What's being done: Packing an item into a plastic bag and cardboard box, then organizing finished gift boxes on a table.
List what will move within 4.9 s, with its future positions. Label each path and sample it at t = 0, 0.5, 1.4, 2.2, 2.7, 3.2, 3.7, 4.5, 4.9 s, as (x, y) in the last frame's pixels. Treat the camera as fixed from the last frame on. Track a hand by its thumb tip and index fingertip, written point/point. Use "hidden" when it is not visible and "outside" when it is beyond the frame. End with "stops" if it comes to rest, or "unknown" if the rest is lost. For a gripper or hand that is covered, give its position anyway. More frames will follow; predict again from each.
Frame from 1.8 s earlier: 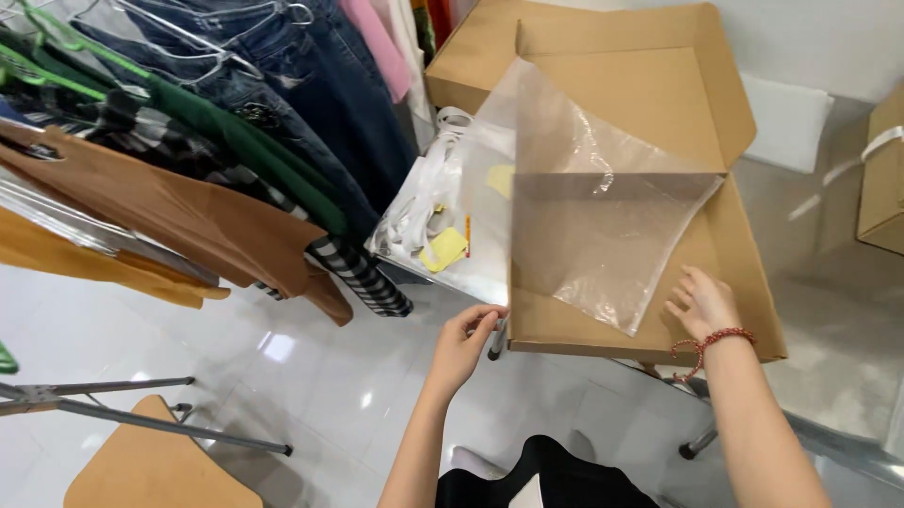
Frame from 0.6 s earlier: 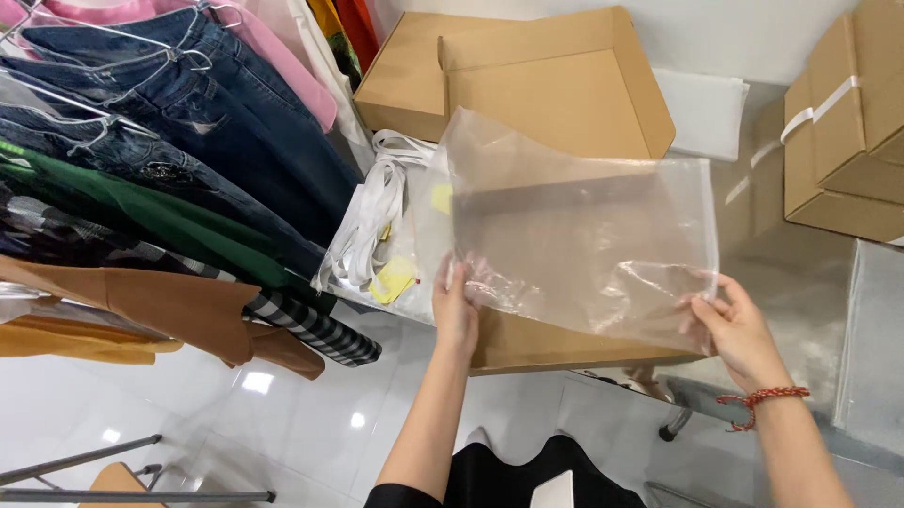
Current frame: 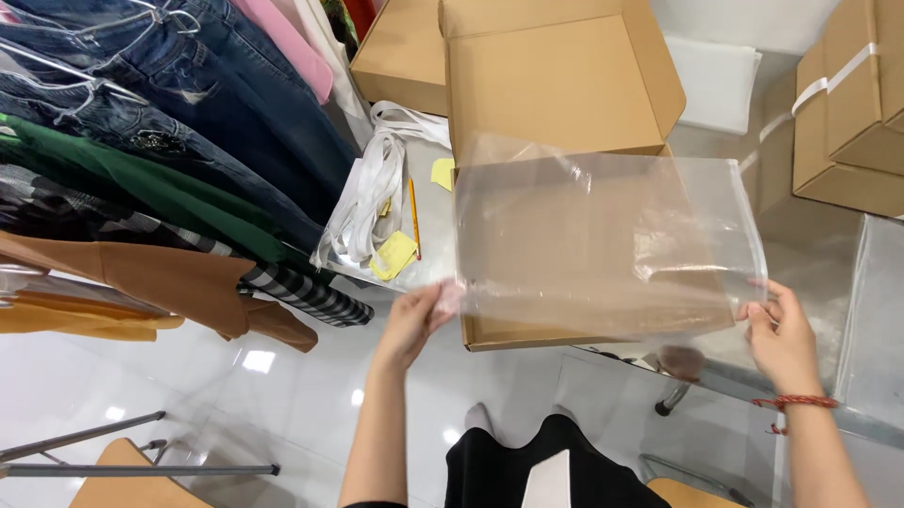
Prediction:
clear plastic zip bag: (605, 243) (587, 261) (596, 287) (607, 268) (590, 289) (631, 258) (735, 274) (724, 291) (771, 254)
left hand: (437, 291)/(448, 285) (453, 259)/(447, 255) (421, 230)/(435, 230) (458, 197)/(472, 202) (470, 187)/(482, 186) (495, 238)/(475, 254) (590, 240)/(600, 256) (593, 177)/(604, 171) (600, 170)/(616, 132)
right hand: (754, 309)/(748, 284) (733, 238)/(742, 226) (724, 211)/(721, 206) (747, 198)/(761, 178) (576, 223)/(575, 221) (779, 205)/(772, 237) outside outside outside

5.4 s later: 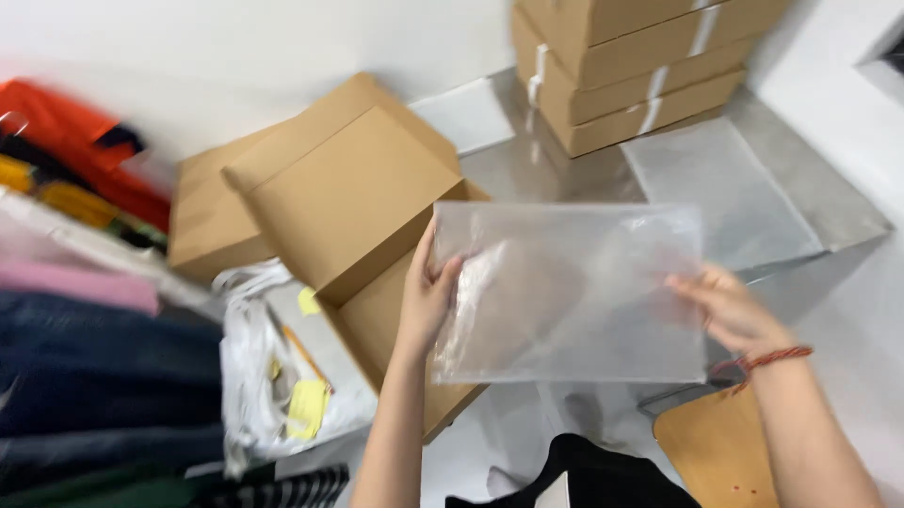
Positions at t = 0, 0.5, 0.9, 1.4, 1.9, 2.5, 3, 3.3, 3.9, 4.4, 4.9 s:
clear plastic zip bag: (568, 292) (733, 194) (766, 181) (734, 177) (733, 174) (671, 193) stops
plain cardboard box with hinged lid: (388, 261) (388, 261) (388, 261) (388, 261) (388, 261) (388, 261) (413, 257) (421, 251) (427, 255) (427, 250) (457, 269)
left hand: (458, 257)/(433, 213) (613, 209)/(597, 166) (702, 231)/(668, 228) (695, 238)/(667, 232) (694, 243)/(669, 235) (485, 291)/(481, 274) (369, 384)/(356, 376) (370, 391)/(356, 373) (370, 393)/(359, 373) (367, 390)/(358, 375) (369, 380)/(353, 376)
right hand: (672, 279)/(658, 261) (805, 238)/(798, 232) (761, 241)/(759, 240) (745, 244)/(738, 244) (752, 251)/(769, 257) (613, 222)/(631, 207) (428, 144)/(436, 114) (427, 134)/(442, 125) (462, 149)/(483, 156) (481, 191)/(495, 201) (497, 176)/(513, 149)

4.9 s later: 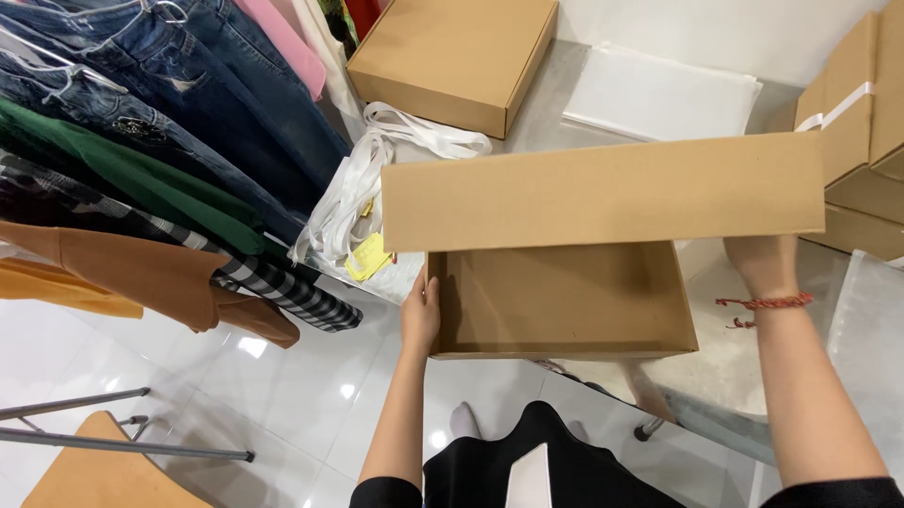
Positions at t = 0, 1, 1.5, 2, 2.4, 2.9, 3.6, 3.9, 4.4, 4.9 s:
plain cardboard box with hinged lid: (579, 247) (553, 258) (568, 253) (632, 234) (627, 223) (607, 195) (612, 192) (614, 191) (613, 203) (615, 204)
left hand: (435, 277)/(425, 264) (440, 296)/(436, 281) (443, 291)/(434, 265) (386, 220)/(421, 208) (461, 222)/(428, 178) (446, 174)/(425, 134) (440, 192)/(432, 127) (446, 195)/(436, 129) (445, 184)/(439, 138) (454, 193)/(436, 141)
right hand: (711, 192)/(758, 177) (714, 336)/(691, 330) (737, 337)/(715, 310) (887, 242)/(882, 193) (842, 245)/(852, 205) (791, 195)/(816, 165) (806, 188)/(827, 146) (805, 196)/(837, 137) (830, 191)/(829, 153) (815, 198)/(798, 158)

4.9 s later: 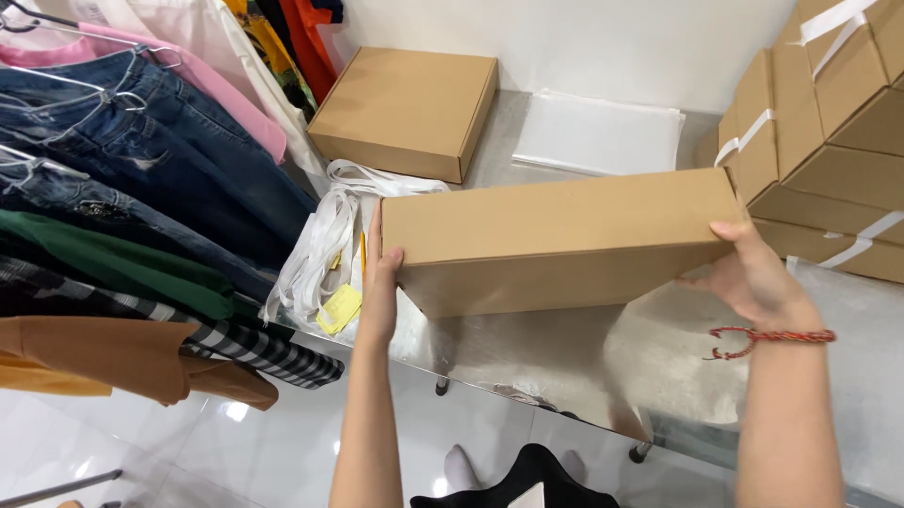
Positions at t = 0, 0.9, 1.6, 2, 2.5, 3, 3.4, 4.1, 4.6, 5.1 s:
plain cardboard box with hinged lid: (554, 240) (495, 151) (418, 104) (400, 83) (392, 83) stops
left hand: (397, 249)/(380, 201) (350, 173)/(340, 147) (337, 132)/(295, 132) (398, 130)/(363, 112) (433, 164)/(425, 150) (511, 185)/(521, 182) (557, 205)/(566, 201) (555, 208)/(563, 206) (604, 197)/(617, 198) (700, 182)/(716, 183)
right hand: (712, 223)/(697, 187) (645, 128)/(623, 125) (493, 118)/(507, 101) (460, 99)/(477, 93) (518, 166)/(526, 168) (654, 198)/(664, 197) (666, 177)/(672, 181) (660, 192)/(681, 190) (704, 249)/(698, 244) outside

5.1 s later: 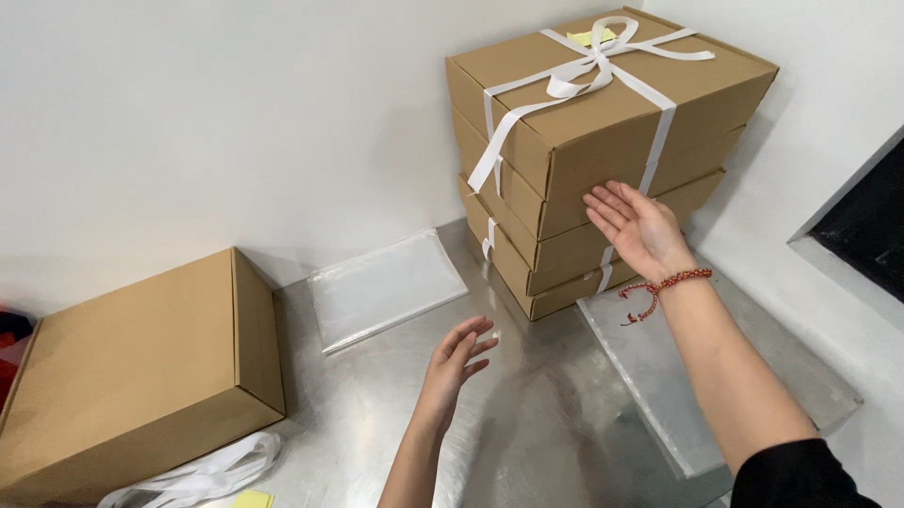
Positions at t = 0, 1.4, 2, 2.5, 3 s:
cardboard gift box with white ribbon and yellow tag: (607, 92) (601, 106) (478, 175) (387, 207) (398, 359)
left hand: (474, 335)/(486, 320) (510, 159)/(475, 172) (358, 290)/(359, 289) (263, 373)/(264, 343) outside/(295, 488)
right hand: (623, 189)/(606, 189) (685, 192)/(662, 184) (697, 132)/(638, 146) (589, 164)/(540, 180) (526, 346)/(523, 334)

